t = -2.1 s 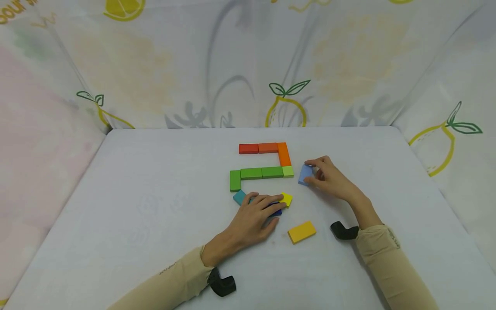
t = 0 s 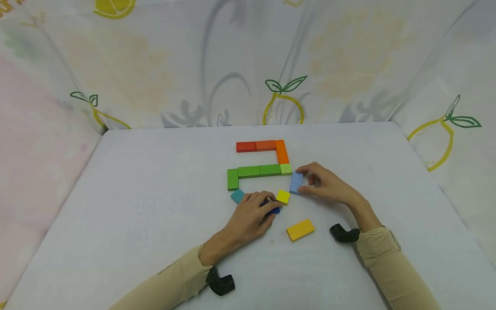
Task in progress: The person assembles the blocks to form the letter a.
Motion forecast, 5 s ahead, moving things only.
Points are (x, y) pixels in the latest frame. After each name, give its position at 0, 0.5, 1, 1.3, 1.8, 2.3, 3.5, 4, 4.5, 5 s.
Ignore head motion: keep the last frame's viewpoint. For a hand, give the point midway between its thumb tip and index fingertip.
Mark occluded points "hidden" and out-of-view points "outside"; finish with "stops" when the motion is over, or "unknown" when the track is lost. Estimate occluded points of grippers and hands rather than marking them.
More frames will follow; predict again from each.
left hand: (275, 212) (275, 208) (274, 209) (274, 209) (280, 206) (283, 203) (283, 204) (254, 182) (230, 179) (241, 202)
right hand: (294, 183) (294, 185) (292, 186) (290, 185) (290, 184) (290, 184) (291, 183) (296, 190) (288, 212) (293, 210)

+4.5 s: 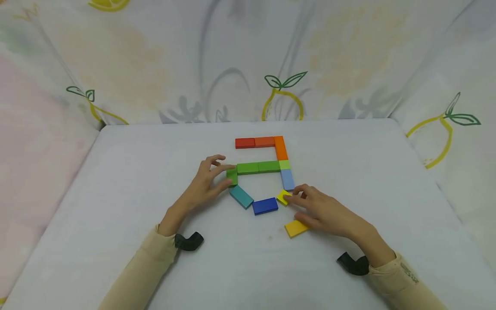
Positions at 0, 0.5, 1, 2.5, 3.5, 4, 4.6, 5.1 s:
left hand: (228, 176) (239, 199) (254, 212) (231, 196) (238, 196) (228, 184) (229, 187) (238, 199)
right hand: (286, 209) (291, 207) (291, 205) (295, 205) (291, 202) (266, 233) (270, 229) (288, 230)

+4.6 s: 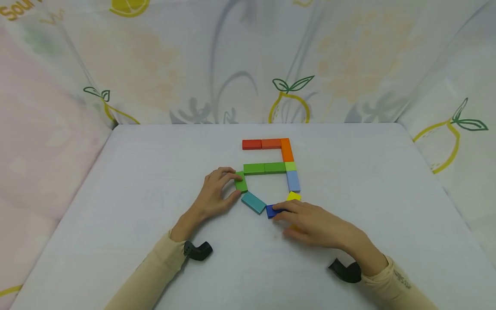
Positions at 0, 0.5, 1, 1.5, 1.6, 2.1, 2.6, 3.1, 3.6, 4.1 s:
teal block: (253, 202) (254, 202) (253, 204) (253, 204) (253, 204) (254, 205) (253, 205) (260, 210) stops
golden yellow rectangular block: hidden (303, 227) (312, 219) (316, 207) (315, 207) (316, 207) (315, 206) (315, 206) stops
left hand: (236, 186) (244, 198) (243, 200) (242, 201) (242, 201) (243, 202) (249, 204) (269, 214) stops
right hand: (275, 228) (292, 229) (304, 223) (308, 211) (309, 211) (309, 210) (308, 209) (308, 209) stops

